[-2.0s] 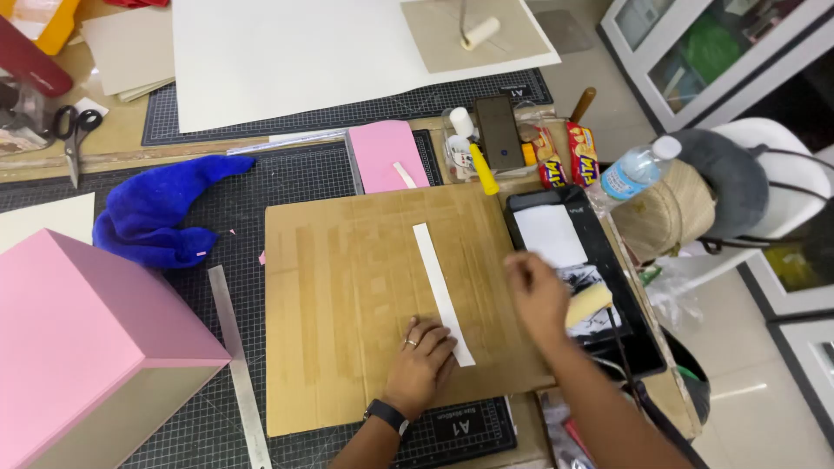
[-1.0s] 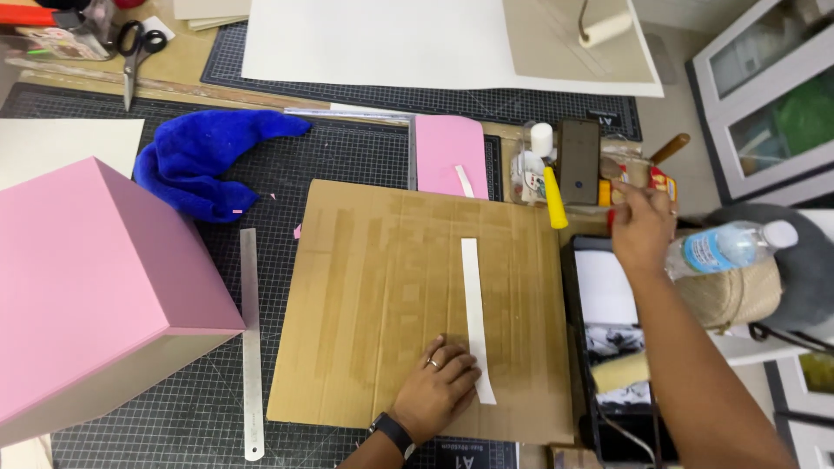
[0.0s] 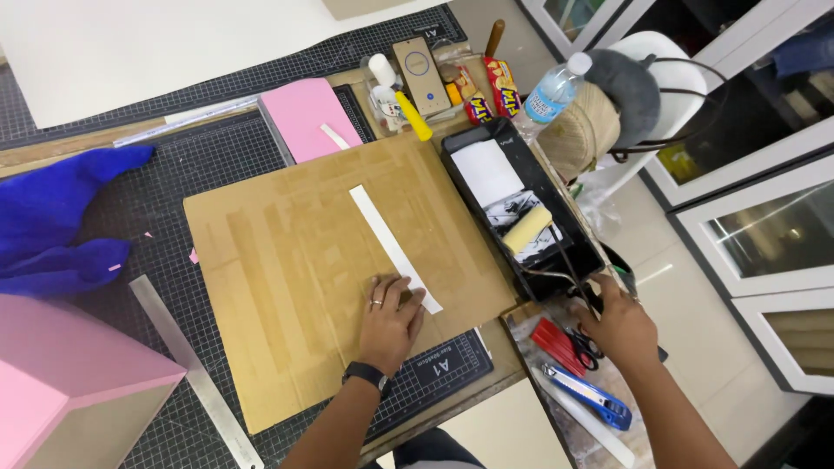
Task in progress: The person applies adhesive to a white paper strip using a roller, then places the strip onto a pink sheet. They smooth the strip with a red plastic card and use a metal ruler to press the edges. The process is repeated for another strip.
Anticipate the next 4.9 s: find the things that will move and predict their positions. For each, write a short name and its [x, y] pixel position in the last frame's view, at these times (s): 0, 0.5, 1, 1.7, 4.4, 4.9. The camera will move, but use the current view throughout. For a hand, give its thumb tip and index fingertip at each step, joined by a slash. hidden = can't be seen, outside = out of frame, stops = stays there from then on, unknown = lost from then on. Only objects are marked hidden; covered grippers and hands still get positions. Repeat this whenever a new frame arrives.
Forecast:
small roller with yellow handle: [401, 99] [401, 99] [401, 99] [401, 99] [486, 38] [529, 199]
cream roller with black handle: [563, 276] [563, 276] [563, 276] [556, 283] [554, 277] [556, 294]
thin dark stick: [568, 264] [588, 269] [610, 276] [638, 238] stops
left hand: [422, 308]/[424, 293] [423, 305]/[422, 291] [424, 307]/[427, 294] [538, 328]/[544, 302] unknown
right hand: [574, 313]/[592, 279] [614, 301]/[609, 280] [643, 284]/[631, 277] [596, 331]/[588, 289] [491, 87]/[502, 72] [543, 216]/[535, 197]

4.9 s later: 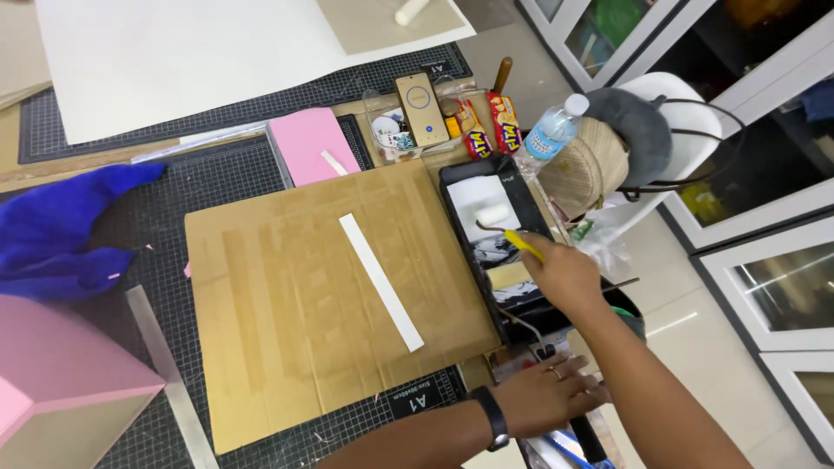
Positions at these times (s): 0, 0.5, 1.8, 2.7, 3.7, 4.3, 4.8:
small roller with yellow handle: [512, 237] [510, 235] [523, 272] [511, 255] [503, 233] [517, 259] [519, 268]
cream roller with black handle: [537, 336] [543, 346] stops
left hand: [574, 402]/[605, 395] [589, 425]/[595, 429] outside/[600, 449] outside/[591, 444] outside/[589, 445] stops
right hand: [525, 256]/[521, 235] [519, 247]/[522, 234] [528, 265]/[536, 264] [523, 256]/[527, 259] [512, 236]/[514, 234] [525, 259]/[526, 259] [525, 260]/[532, 259]

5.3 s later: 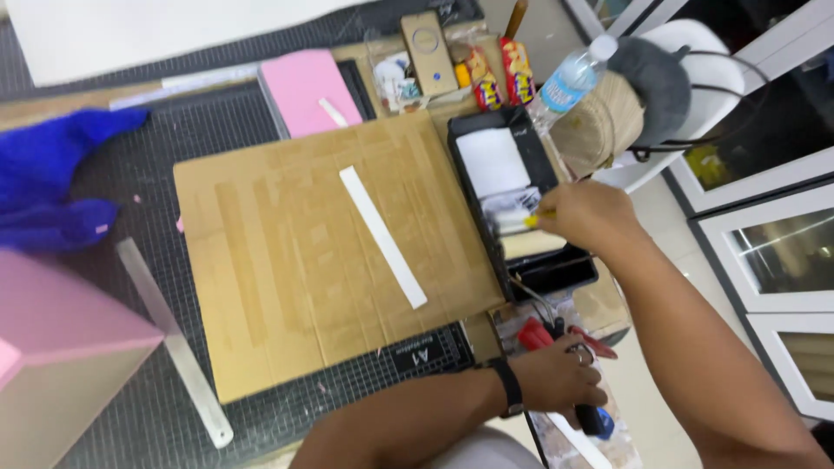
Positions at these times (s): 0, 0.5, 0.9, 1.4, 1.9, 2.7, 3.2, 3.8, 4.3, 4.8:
white paper strip: [383, 237] [383, 237] [383, 237] [383, 237] [384, 228] [440, 209] stops
small roller with yellow handle: [532, 221] [535, 217] [527, 196] [567, 201] [525, 214] [530, 219] [512, 229] [486, 278] [489, 281] [479, 276]
cream roller with black handle: [547, 307] [548, 305] [548, 309] [500, 265] stops
left hand: [580, 435]/[594, 403] [577, 435]/[593, 405] [578, 432]/[593, 403] [463, 321]/[464, 289] [444, 293]/[440, 254] [479, 270]/[473, 266] [485, 287]/[476, 269] [479, 321]/[472, 286] stops
right hand: [537, 214]/[542, 214] [544, 215]/[548, 215] [537, 203]/[541, 200] [588, 217]/[587, 199] [547, 243]/[550, 218] [549, 253]/[554, 229] [531, 262]/[530, 235] [509, 307]/[498, 277] [513, 310]/[502, 281] [497, 302]/[491, 277]

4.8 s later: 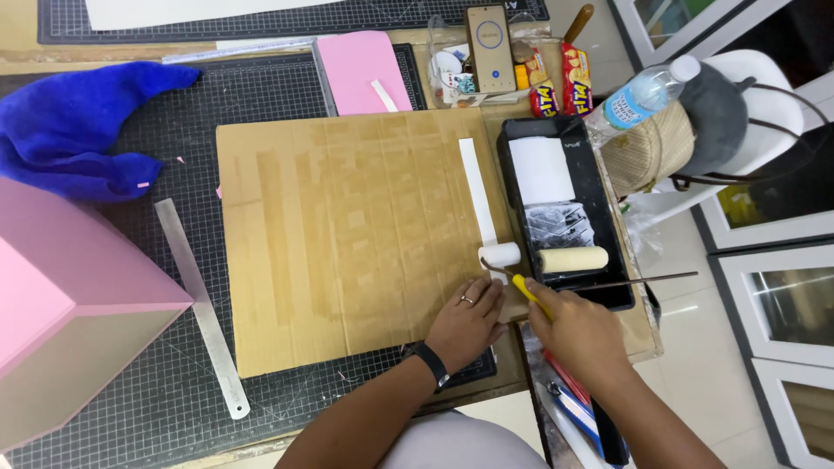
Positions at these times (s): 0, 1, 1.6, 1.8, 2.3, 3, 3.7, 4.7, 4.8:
small roller with yellow handle: [519, 281] [490, 173] [492, 176] [493, 176] [494, 175] [524, 274] [551, 313] [497, 214] [504, 242]
left hand: [507, 327]/[505, 294] [509, 323]/[508, 293] [472, 201]/[471, 182] [459, 142]/[469, 136] [465, 133]/[464, 140] stops
right hand: [535, 310]/[530, 284] [504, 188]/[499, 174] [502, 195]/[498, 178] [503, 195]/[499, 180] [508, 191]/[502, 177] [543, 298]/[537, 268] [572, 350]/[572, 315] [506, 238]/[506, 224] [517, 266]/[516, 246]

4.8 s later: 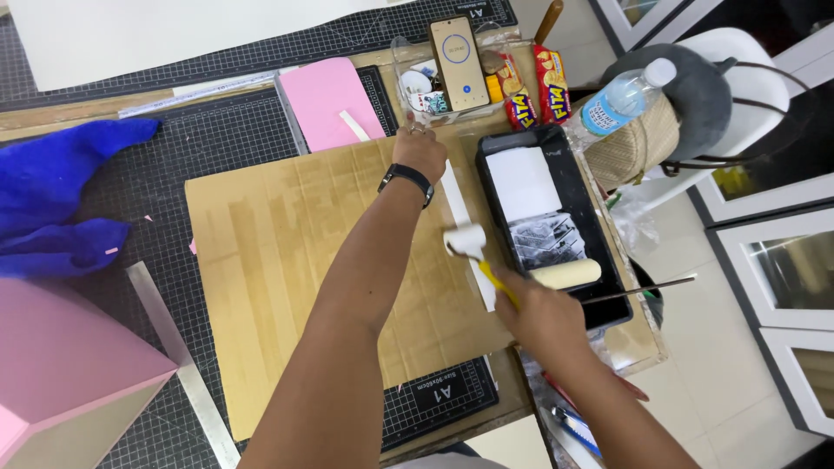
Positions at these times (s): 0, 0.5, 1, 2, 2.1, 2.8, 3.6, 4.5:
white paper strip: [464, 221] [464, 221] [464, 221] [469, 239] [473, 240] [508, 192] [353, 409] outside
small roller with yellow handle: [486, 270] [613, 312] [597, 282] [600, 288] [600, 288] [600, 288] [600, 288] hidden
left hand: [433, 156]/[433, 158] [435, 160]/[435, 160] [433, 164]/[455, 164] [327, 455]/[345, 432] [319, 465]/[337, 442] [349, 329]/[356, 282] outside outside
right hand: [500, 299]/[497, 276] [643, 369]/[639, 321] [592, 317]/[605, 289] [494, 322]/[509, 310] [501, 321]/[511, 311] [604, 243]/[614, 243] outside outside

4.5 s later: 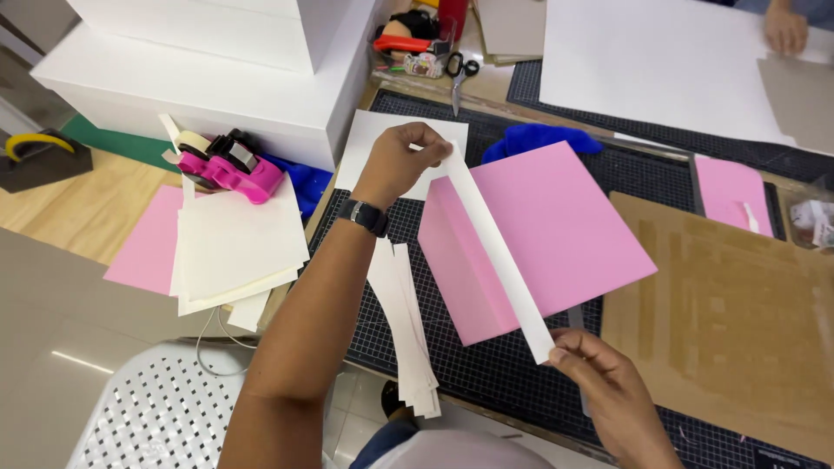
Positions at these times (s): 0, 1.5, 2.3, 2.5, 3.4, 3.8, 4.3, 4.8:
left hand: [451, 144]/[441, 158] [437, 160]/[430, 168] stops
right hand: [556, 353]/[548, 362] [538, 348]/[535, 354] stops

